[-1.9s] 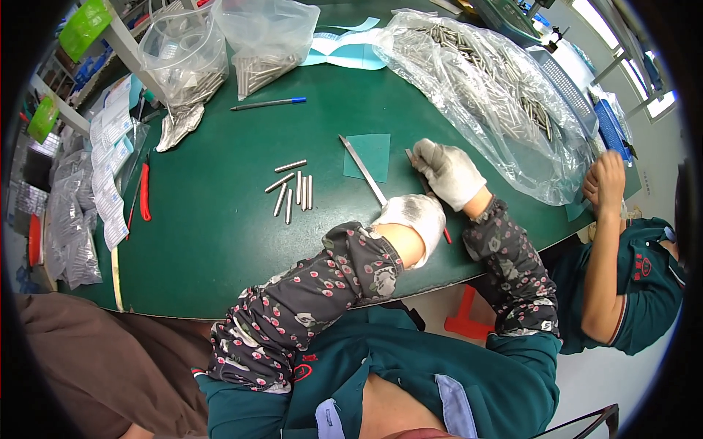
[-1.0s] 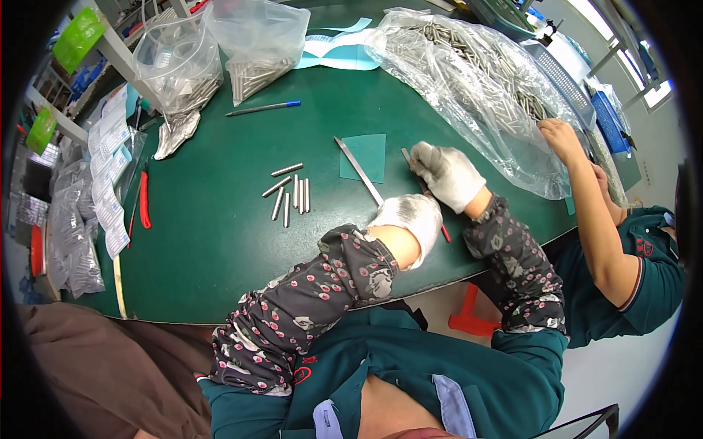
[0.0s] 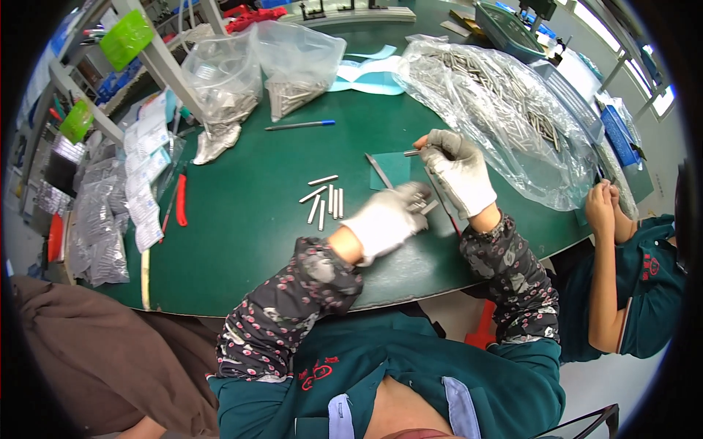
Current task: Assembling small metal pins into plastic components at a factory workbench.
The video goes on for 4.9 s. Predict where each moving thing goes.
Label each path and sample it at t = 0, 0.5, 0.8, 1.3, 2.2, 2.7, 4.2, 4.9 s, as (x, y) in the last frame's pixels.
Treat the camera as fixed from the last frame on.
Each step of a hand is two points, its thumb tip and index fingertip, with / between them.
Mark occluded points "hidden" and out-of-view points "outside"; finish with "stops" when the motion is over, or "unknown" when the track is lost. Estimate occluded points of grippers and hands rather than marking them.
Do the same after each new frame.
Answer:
bundle of metal pins: (421, 205) (285, 192) (285, 200) (287, 203) (244, 203) (282, 206) (354, 174) (298, 189)
left hand: (423, 225)/(424, 196) (295, 193)/(291, 183) (306, 205)/(298, 191) (307, 206)/(298, 193) (232, 192)/(233, 185) (300, 215)/(281, 167) (361, 196)/(349, 150) (342, 244)/(338, 224)
right hand: (424, 152)/(422, 146) (311, 202)/(307, 193) (313, 204)/(309, 196) (312, 199)/(311, 199) (308, 215)/(302, 213) (307, 210)/(298, 189) (354, 151)/(341, 157) (307, 203)/(318, 193)

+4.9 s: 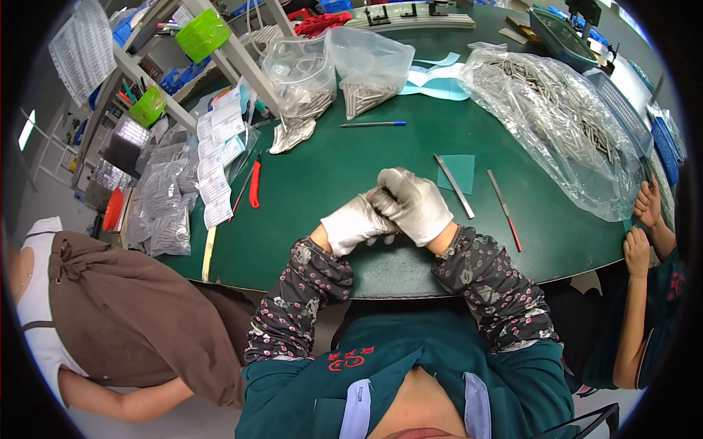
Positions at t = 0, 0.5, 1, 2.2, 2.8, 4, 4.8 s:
bundle of metal pins: (367, 183) (330, 191) (338, 190) (338, 190) hidden (348, 197) (368, 198)
first small bunch of metal pins: hidden (407, 195) (412, 193) (398, 180) hidden hidden hidden
left hand: (404, 235)/(402, 217) (352, 197)/(347, 193) (359, 199)/(352, 193) (359, 198)/(353, 192) (367, 203)/(363, 191) (369, 205)/(364, 194) (384, 210)/(378, 197)
right hand: (375, 196)/(386, 187) (407, 200)/(425, 200) (417, 197)/(426, 198) (393, 186)/(400, 181) (379, 198)/(383, 187) (400, 170)/(397, 171) (400, 209)/(415, 198)

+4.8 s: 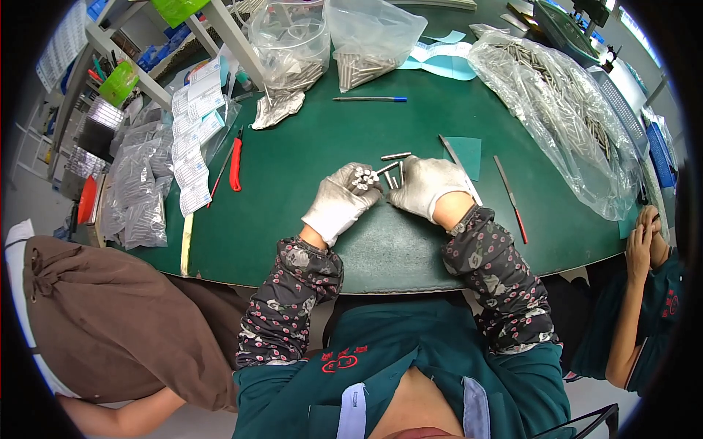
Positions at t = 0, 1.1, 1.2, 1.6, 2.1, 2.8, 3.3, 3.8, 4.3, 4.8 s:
bundle of metal pins: (365, 179) (350, 180) (351, 180) (343, 170) (368, 164) (365, 164) (362, 166) (330, 163) (319, 164) (288, 172)
second small bunch of metal pins: (391, 178) (376, 180) (377, 180) (392, 142) (240, 214) (248, 207) (249, 204) (341, 127) (356, 131) (366, 135)
left hand: (383, 193)/(375, 178) (372, 191)/(364, 171) (372, 190)/(365, 172) (364, 182)/(358, 166) (388, 179)/(377, 157) (386, 179)/(375, 159) (382, 179)/(371, 159) (350, 167)/(343, 159) (338, 168)/(332, 157) (290, 165)/(292, 159)
right hand: (400, 192)/(415, 180) (375, 188)/(373, 176) (375, 188)/(373, 175) (377, 159)/(380, 148) (235, 223)/(232, 213) (239, 219)/(232, 208) (241, 216)/(236, 205) (327, 135)/(323, 123) (352, 166)/(350, 155) (379, 139)/(378, 136)

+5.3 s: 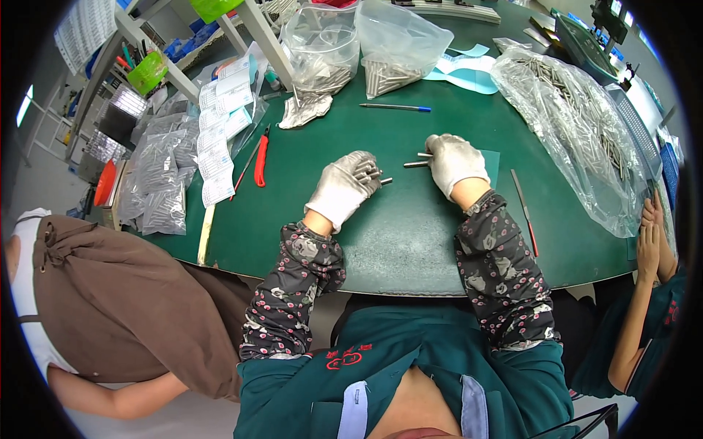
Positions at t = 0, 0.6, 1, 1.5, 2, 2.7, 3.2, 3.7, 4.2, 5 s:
bundle of metal pins: (368, 172) (352, 171) (352, 174) (353, 179) (352, 179) (349, 177) (349, 175) (351, 175) (352, 176) (355, 182)
short metal pin: (386, 181) (393, 166) (391, 163) (391, 164) (390, 164) (387, 166) (386, 167) (385, 166) (388, 167) hidden
right hand: (438, 154)/(433, 151) (396, 170)/(394, 165) (385, 170)/(386, 162) (384, 169)/(386, 163) (383, 172)/(386, 163) (381, 173)/(385, 166) stops

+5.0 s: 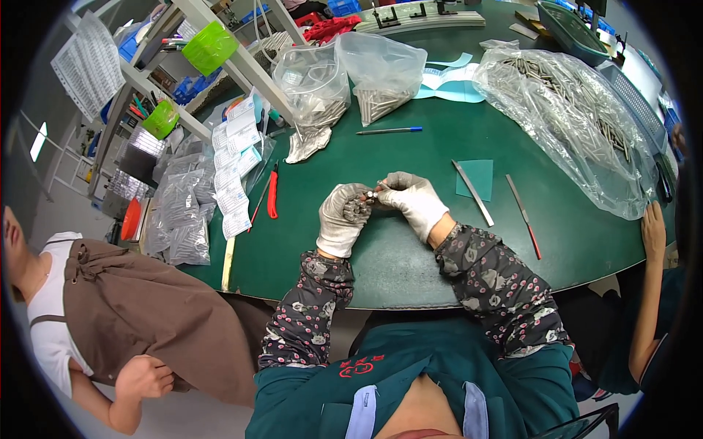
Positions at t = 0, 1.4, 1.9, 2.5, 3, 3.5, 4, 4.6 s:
bundle of metal pins: (358, 206) (365, 207) (362, 199) (364, 197) (367, 198) (357, 193) (363, 47) hidden
left hand: (368, 205)/(362, 193) (372, 206)/(371, 193) (382, 206)/(374, 190) (381, 205)/(373, 190) (379, 204)/(373, 189) (374, 199)/(367, 188) (379, 59)/(369, 45) (375, 83)/(365, 76)
right hand: (379, 194)/(379, 191) (379, 194)/(380, 190) (387, 186)/(385, 181) (392, 196)/(394, 192) (371, 207)/(378, 206) (385, 211)/(395, 210) (476, 225)/(480, 226) (461, 123)/(473, 126)

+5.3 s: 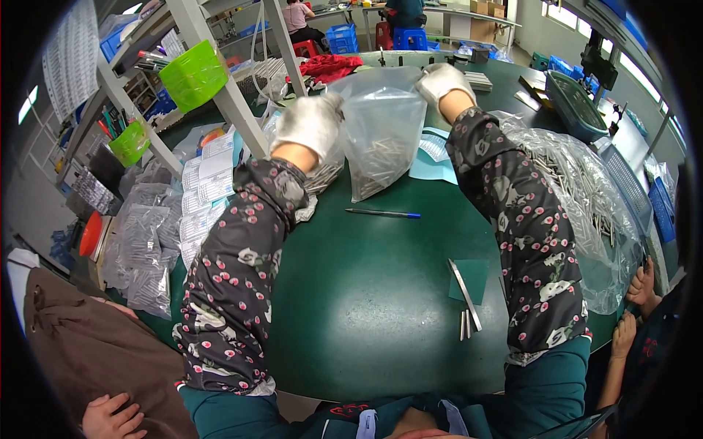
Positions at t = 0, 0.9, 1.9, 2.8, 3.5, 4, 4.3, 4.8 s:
small clear plastic bag of pins: (381, 132) (364, 151) stops
few metal pins: (465, 324) (465, 324) (450, 302) (437, 304) (429, 300) hidden hidden hidden
left hand: (328, 112)/(332, 109) (328, 159)/(331, 124) (436, 302)/(428, 297) (425, 304)/(432, 289) (427, 304)/(433, 291) (459, 320)/(476, 310) (501, 341)/(511, 329) (499, 340)/(503, 330)
right hand: (418, 82)/(419, 77) (500, 176)/(497, 172) (471, 298)/(470, 289) (439, 305)/(437, 295) (470, 291)/(473, 285) (526, 260)/(522, 255) (515, 274)/(516, 272) (505, 284)/(508, 281)

